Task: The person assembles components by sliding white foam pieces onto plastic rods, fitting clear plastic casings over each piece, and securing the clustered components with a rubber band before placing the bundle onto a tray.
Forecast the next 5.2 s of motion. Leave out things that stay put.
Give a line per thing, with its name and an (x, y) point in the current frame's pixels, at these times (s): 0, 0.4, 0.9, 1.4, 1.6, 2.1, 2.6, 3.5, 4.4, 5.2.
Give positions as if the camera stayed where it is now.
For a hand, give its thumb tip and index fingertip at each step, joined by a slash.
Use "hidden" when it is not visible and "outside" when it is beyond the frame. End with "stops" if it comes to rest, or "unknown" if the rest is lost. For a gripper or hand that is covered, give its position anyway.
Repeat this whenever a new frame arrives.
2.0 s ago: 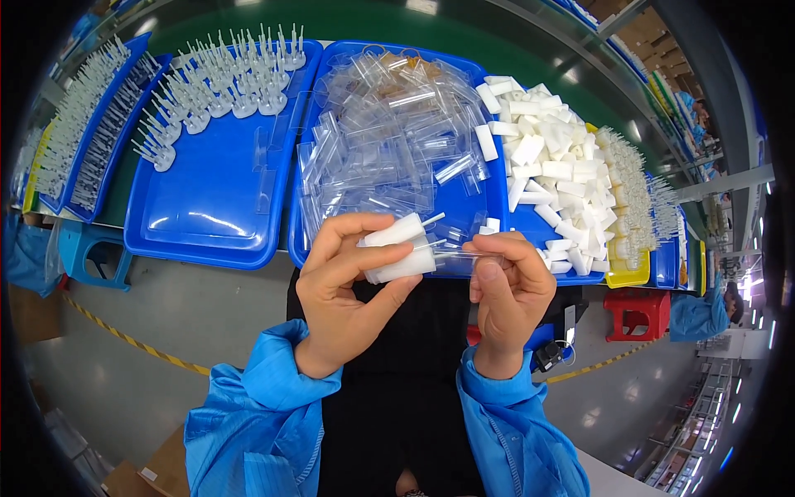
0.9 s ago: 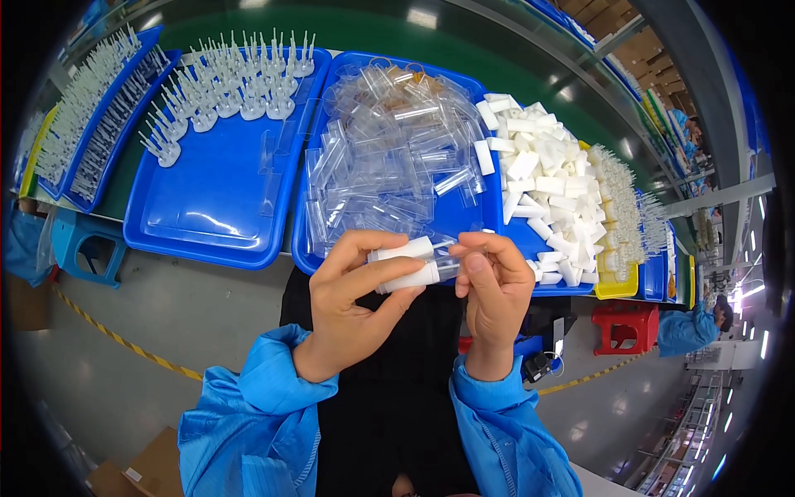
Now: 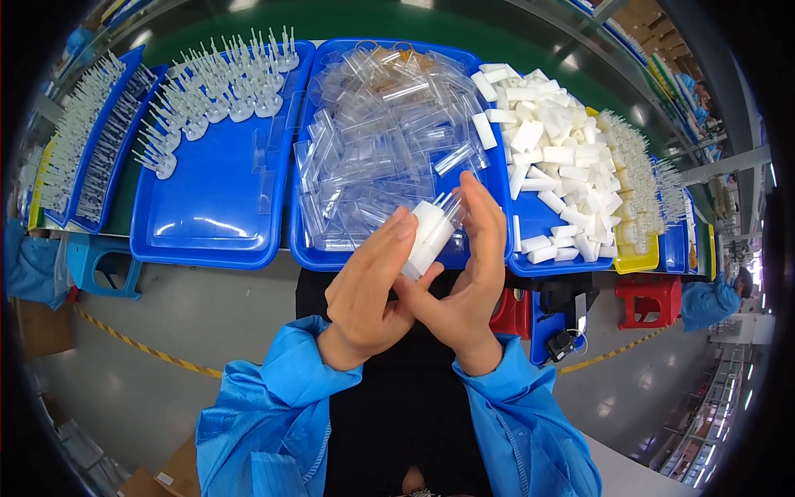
white foam and rod bundle: (426, 237) (400, 224) (383, 236) (402, 241) (403, 241) (396, 242) (403, 243) (406, 244) (439, 238) (476, 191)
clear plastic casing: hidden hidden (471, 205) (472, 285) (475, 250) (470, 252) (494, 244) (470, 250) (486, 223) (482, 194)
left hand: (433, 266)/(404, 220) (411, 254)/(382, 204) (390, 265)/(377, 230) (412, 269)/(407, 234) (416, 271)/(410, 233) (410, 265)/(404, 235) (418, 270)/(419, 243) (418, 267)/(422, 242) (447, 269)/(456, 232) (480, 232)/(434, 160)
right hand: (401, 268)/(463, 183) (436, 240)/(466, 185) (458, 224)/(464, 202) (470, 308)/(463, 270) (468, 269)/(471, 231) (466, 275)/(464, 231) (496, 249)/(503, 214) (470, 256)/(487, 232) (483, 232)/(522, 191) (442, 229)/(530, 155)

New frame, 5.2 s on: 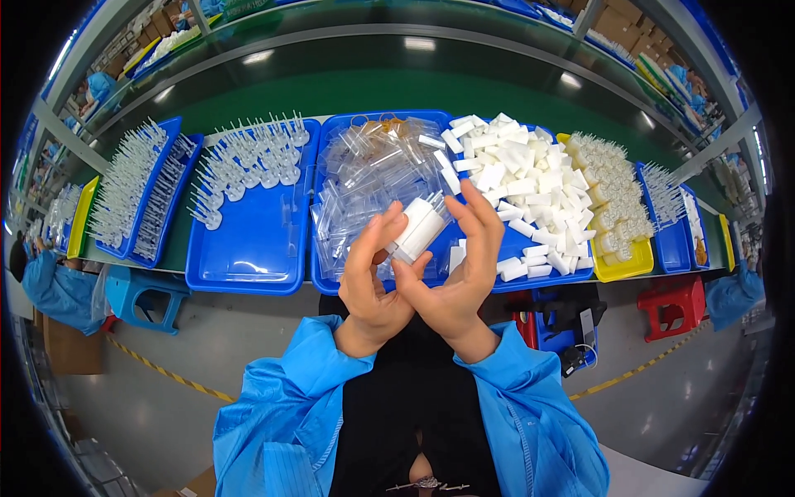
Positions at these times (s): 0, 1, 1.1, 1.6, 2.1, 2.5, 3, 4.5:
white foam and rod bundle: (419, 230) (378, 217) (387, 216) (395, 223) (395, 231) (392, 230) (395, 232) (409, 223)
clear plastic casing: hidden (450, 212) (450, 230) (450, 234) (447, 243) (464, 227) (449, 232) (437, 202)
left hand: (433, 257)/(379, 216) (378, 237)/(367, 208) (391, 238)/(380, 205) (406, 243)/(396, 204) (406, 247)/(399, 219) (411, 252)/(402, 225) (411, 250)/(403, 222) (414, 244)/(407, 215)
right hand: (405, 257)/(453, 199) (445, 228)/(448, 206) (439, 249)/(442, 219) (443, 250)/(445, 219) (445, 258)/(442, 227) (458, 235)/(464, 204) (443, 245)/(452, 218) (438, 221)/(460, 175)

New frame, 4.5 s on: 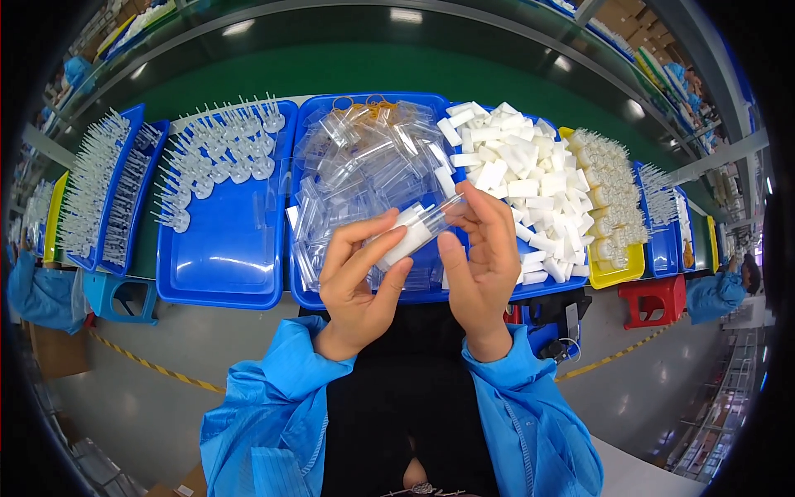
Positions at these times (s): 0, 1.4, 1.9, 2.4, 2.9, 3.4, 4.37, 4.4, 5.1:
white foam and rod bundle: (404, 236) (407, 241) (412, 238) (405, 232) (365, 239) (321, 234) (368, 251) (370, 255) (392, 260)
clear plastic casing: (439, 215) (448, 228) (429, 222) (409, 234) hidden hidden hidden hidden hidden
tan rubber band: hidden hidden hidden hidden hidden (387, 84) hidden hidden (385, 258)
left hand: (408, 260)/(402, 229) (410, 263)/(407, 236) (420, 260)/(396, 221) (420, 256)/(376, 217) (372, 257)/(356, 227) (296, 239)/(316, 209) (335, 251)/(360, 224) (342, 255)/(365, 229) (370, 274)/(379, 233)
right hand: (437, 237)/(467, 185) (458, 235)/(471, 208) (391, 262)/(453, 187) (388, 258)/(428, 202) (386, 101)/(376, 90) (392, 81)/(393, 84) (417, 278)/(400, 218) (398, 297)/(381, 219) (462, 286)/(430, 223)

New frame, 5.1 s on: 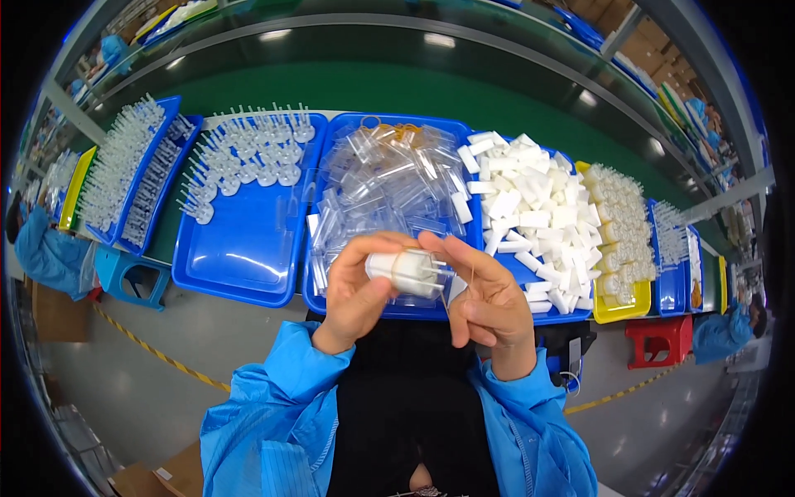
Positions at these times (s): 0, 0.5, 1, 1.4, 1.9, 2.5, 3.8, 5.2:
white foam and rod bundle: (404, 272) (408, 257) (514, 292) (633, 299) hidden hidden hidden hidden
tan rubber band: (397, 270) (407, 270) (510, 290) hidden hidden hidden hidden hidden
white plastic rod holder: (201, 212) (201, 212) (201, 212) (201, 212) (201, 212) (191, 216) (441, 284) (439, 280)
white foam piece: hidden hidden hidden hidden hidden (523, 248) (472, 282) (443, 288)
left hand: (382, 283)/(394, 246) (366, 261)/(394, 234) (423, 280)/(440, 247) (372, 297)/(382, 284) (194, 224)/(188, 223) (183, 215)/(187, 209) (425, 291)/(434, 273) (427, 299)/(443, 263)
right hand: (466, 304)/(442, 242) (442, 294)/(463, 244) (495, 313)/(527, 270) (628, 298)/(640, 291) (557, 274)/(563, 254) (528, 258)/(528, 243) (480, 286)/(491, 268) (472, 293)/(467, 278)

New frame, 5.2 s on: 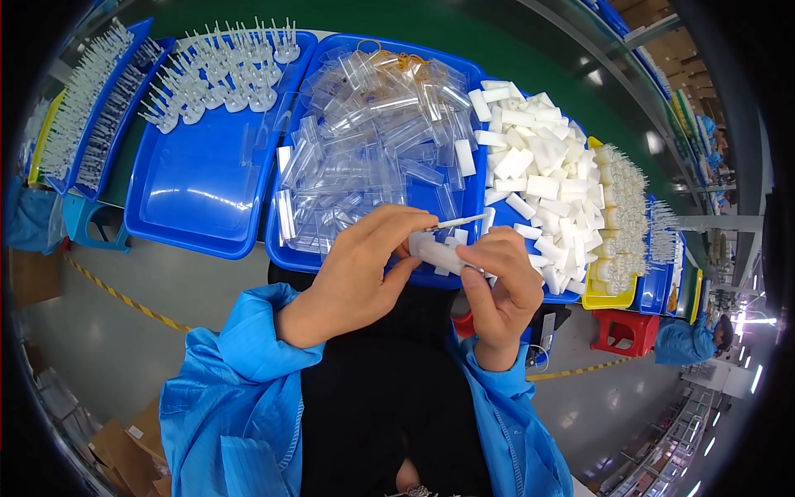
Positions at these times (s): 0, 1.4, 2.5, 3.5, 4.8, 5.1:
white plastic rod holder: (429, 240) (441, 241) (449, 242) (445, 240) (431, 249) (437, 256)
white foam piece: (436, 253) (445, 259) (456, 265) (448, 260) hidden hidden
white foam piece: hidden (510, 254) (474, 245) (458, 245) hidden hidden
white foam piece: hidden (505, 211) (505, 211) (507, 205) (432, 256) (451, 253)
left hand: (413, 262)/(438, 222) (426, 241)/(427, 229) (437, 248)/(440, 237) (428, 263)/(433, 252) (418, 274)/(435, 232) (424, 268)/(432, 246)
right hand: (469, 264)/(467, 246) (515, 260)/(545, 246) (490, 251)/(506, 238) (508, 215)/(509, 194) (467, 262)/(462, 241) (501, 189)/(501, 166)

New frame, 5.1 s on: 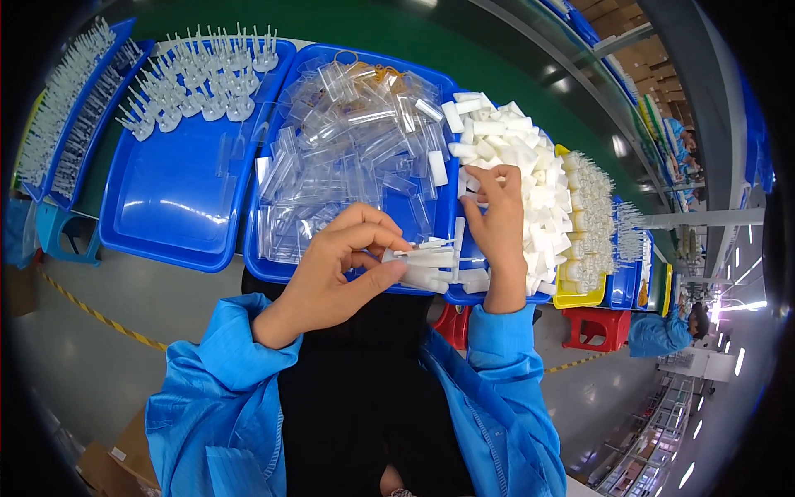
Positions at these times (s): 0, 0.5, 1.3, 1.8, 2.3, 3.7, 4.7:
white plastic rod holder: (415, 262) (417, 257) (373, 209) (392, 229) (398, 236) (403, 248) (409, 244)
white foam piece: (472, 181) (407, 223) (445, 225) (473, 227) (434, 233) (398, 256) hidden
left hand: (403, 274)/(410, 252) (403, 265)/(404, 251) (350, 223)/(348, 208) (368, 241)/(372, 228) (381, 248)/(388, 234) (382, 271)/(407, 241) (396, 259)/(402, 248)
right hand: (473, 196)/(473, 173) (498, 228)/(504, 220) (405, 232)/(398, 203) (480, 236)/(480, 210) (453, 246)/(460, 232) (415, 276)/(416, 259) (466, 248)/(486, 230)

